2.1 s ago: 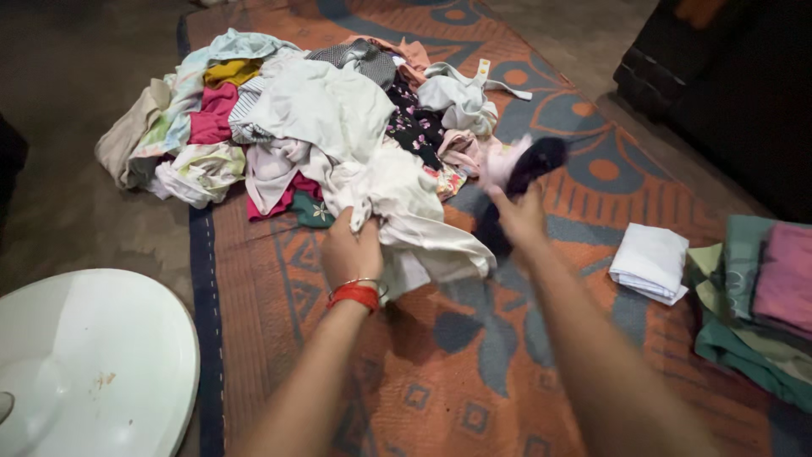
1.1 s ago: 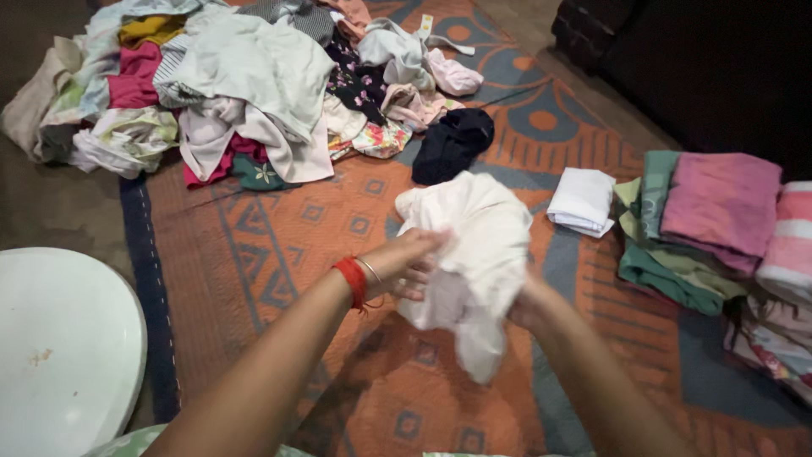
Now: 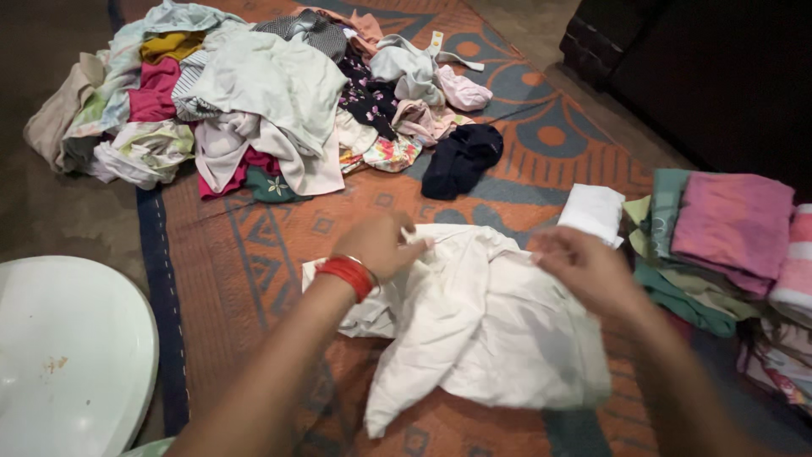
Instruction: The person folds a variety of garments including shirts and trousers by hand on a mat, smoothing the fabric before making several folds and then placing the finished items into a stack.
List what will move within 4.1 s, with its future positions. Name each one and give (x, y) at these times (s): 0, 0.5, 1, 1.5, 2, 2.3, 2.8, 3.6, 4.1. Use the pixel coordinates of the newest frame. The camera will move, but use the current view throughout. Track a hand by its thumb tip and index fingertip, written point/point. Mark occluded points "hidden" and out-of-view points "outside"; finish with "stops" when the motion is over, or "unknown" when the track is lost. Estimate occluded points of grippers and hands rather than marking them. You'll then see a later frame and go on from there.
white shorts: (476, 324) (448, 314) (420, 244) (419, 241) (391, 225) (400, 230) (402, 238) (400, 272) (395, 295)
left hand: (428, 245)/(408, 233) (402, 241)/(391, 234) (406, 312)/(393, 278) (364, 277)/(367, 267) (439, 265)/(430, 238) (454, 236)/(460, 241) (425, 248)/(441, 227) (398, 315)/(389, 290) (385, 291)/(387, 288)
right hand: (531, 260)/(539, 243) (499, 268)/(513, 257) (487, 304)/(521, 247) (490, 298)/(540, 249) (485, 246)/(488, 211) (444, 298)/(457, 244) (477, 281)/(528, 241) (455, 299)/(451, 278) (458, 347)/(453, 333)

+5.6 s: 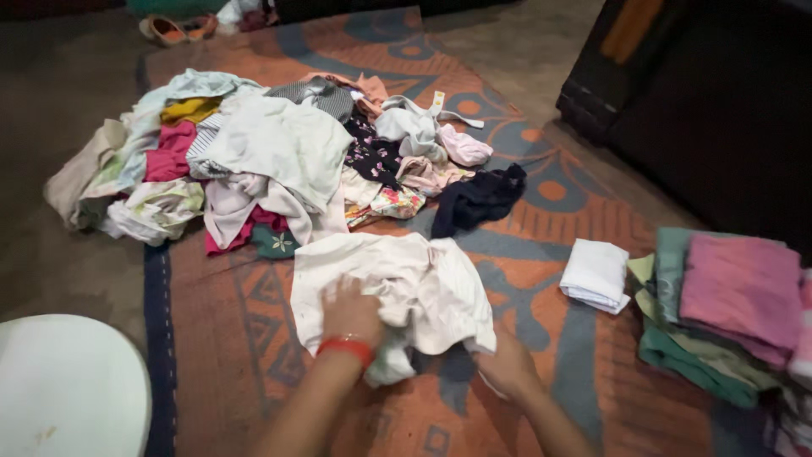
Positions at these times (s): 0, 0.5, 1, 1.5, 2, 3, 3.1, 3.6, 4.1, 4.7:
white shorts: (396, 292) (388, 293) (486, 181) (478, 304) (474, 335) (449, 325) (451, 330) (468, 337) (461, 338) (441, 317)
left hand: (372, 314)/(373, 303) (360, 296)/(366, 306) (376, 249)/(365, 196) (372, 351)/(363, 336) (354, 385)/(342, 366) (292, 291)/(280, 282) (277, 308)/(259, 322) (365, 308)/(369, 308) (361, 287)/(338, 273) (320, 319)/(313, 301)
right hand: (474, 350)/(484, 316) (471, 351)/(442, 346) (606, 181)/(577, 165) (534, 389)/(543, 379) (591, 437)/(576, 394) (457, 417)/(461, 423) (461, 423)/(464, 427) (429, 268)/(443, 269) (391, 235)/(402, 223) (501, 361)/(501, 336)

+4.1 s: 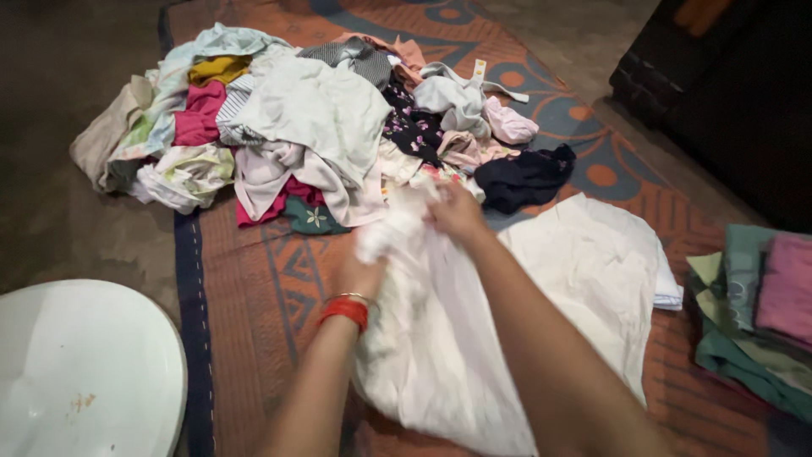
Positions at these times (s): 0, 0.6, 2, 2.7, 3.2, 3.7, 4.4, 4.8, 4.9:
white shorts: (495, 317) (478, 295) (485, 300) (472, 304) (476, 306) (478, 312) (430, 285) (430, 295) (428, 295)
left hand: (393, 259)/(367, 242) (348, 290)/(340, 270) (410, 321)/(401, 317) (423, 330)/(412, 324) (466, 374)/(449, 357) (478, 431)/(463, 411) (465, 333)/(440, 299) (453, 400)/(446, 370) (452, 398)/(445, 369)
right hand: (424, 202)/(434, 191) (542, 347)/(542, 320) (437, 381)/(438, 355) (485, 358)/(494, 331) (594, 348)/(609, 346) (595, 362)/(601, 349) (474, 339)/(464, 328) (515, 208)/(544, 174) (518, 191)/(544, 158)

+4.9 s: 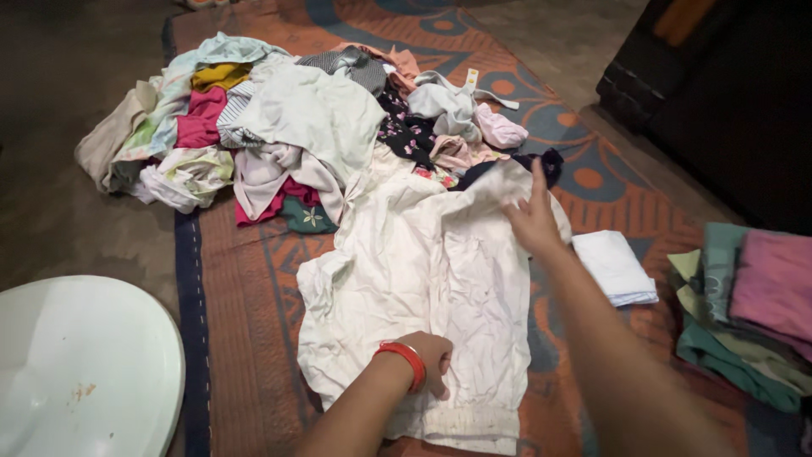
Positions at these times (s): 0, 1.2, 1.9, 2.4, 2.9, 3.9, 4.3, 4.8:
white shorts: (419, 298) (465, 278) (473, 283) (483, 297) (484, 305) (483, 281) (486, 277) (470, 307)
left hand: (440, 399)/(434, 371) (498, 391)/(473, 328) (471, 364)/(457, 359) (454, 337)/(462, 329) (430, 371)/(442, 357) (427, 306)/(426, 298) (447, 336)/(453, 322) (495, 401)/(502, 355)
right hand: (504, 199)/(528, 168) (554, 272)/(511, 279) (490, 196)/(499, 210) (489, 314)/(475, 288) (522, 422)/(480, 363) (508, 339)/(514, 309) (500, 362)/(478, 315) (521, 276)/(517, 292)

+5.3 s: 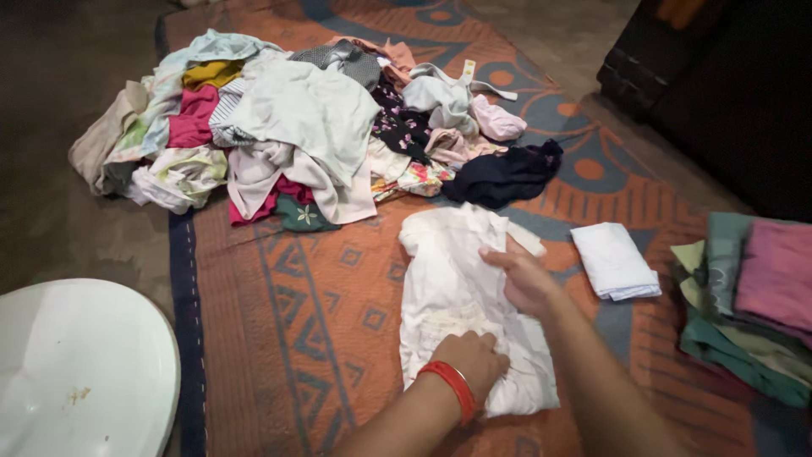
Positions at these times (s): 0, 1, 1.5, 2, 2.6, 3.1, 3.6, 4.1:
white shorts: (469, 305) (475, 307) (477, 308) (480, 311) (470, 353) (469, 315) (462, 313) (466, 334)
left hand: (474, 405)/(494, 370) (479, 440)/(493, 375) (441, 302)/(430, 289) (453, 280)/(415, 261) (429, 372)/(448, 354) (416, 255)/(403, 244) (441, 361)/(430, 318) (443, 319)/(406, 331)
right hand: (483, 252)/(480, 229) (429, 306)/(415, 282) (517, 273)/(538, 263) (479, 251)/(494, 249) (542, 388)/(512, 366) (517, 317)/(513, 290) (467, 390)/(480, 294) (501, 408)/(480, 369)

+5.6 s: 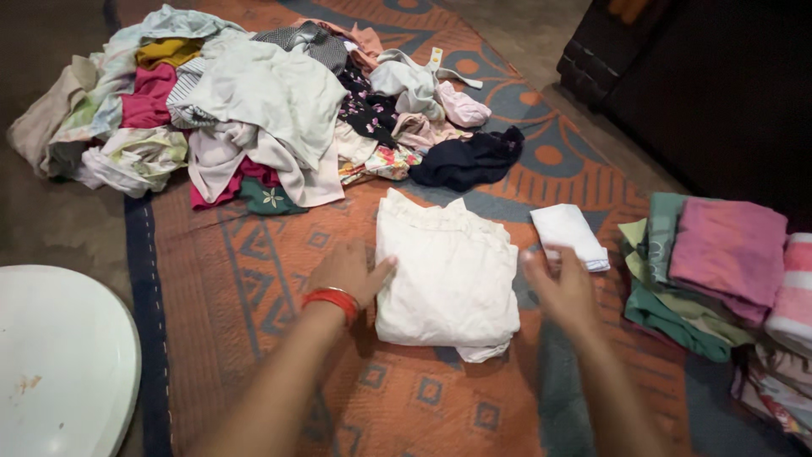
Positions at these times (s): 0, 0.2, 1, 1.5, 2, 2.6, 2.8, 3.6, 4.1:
white shorts: (444, 277) (440, 271) (419, 293) (425, 292) (424, 292) (426, 293) (424, 294) (564, 262) outside
left hand: (397, 274)/(373, 266) (423, 261)/(389, 244) (387, 259)/(381, 277) (385, 270)/(383, 284) (386, 269)/(384, 275) (394, 268)/(386, 261) (389, 270)/(372, 257) (521, 249)/(517, 222) (759, 212)/(752, 148)
right hand: (520, 264)/(534, 271) (474, 265)/(497, 236) (463, 275)/(454, 286) (473, 275)/(456, 288) (475, 273)/(458, 288) (473, 270)/(459, 284) (471, 271)/(451, 283) (615, 247)/(588, 244) outside

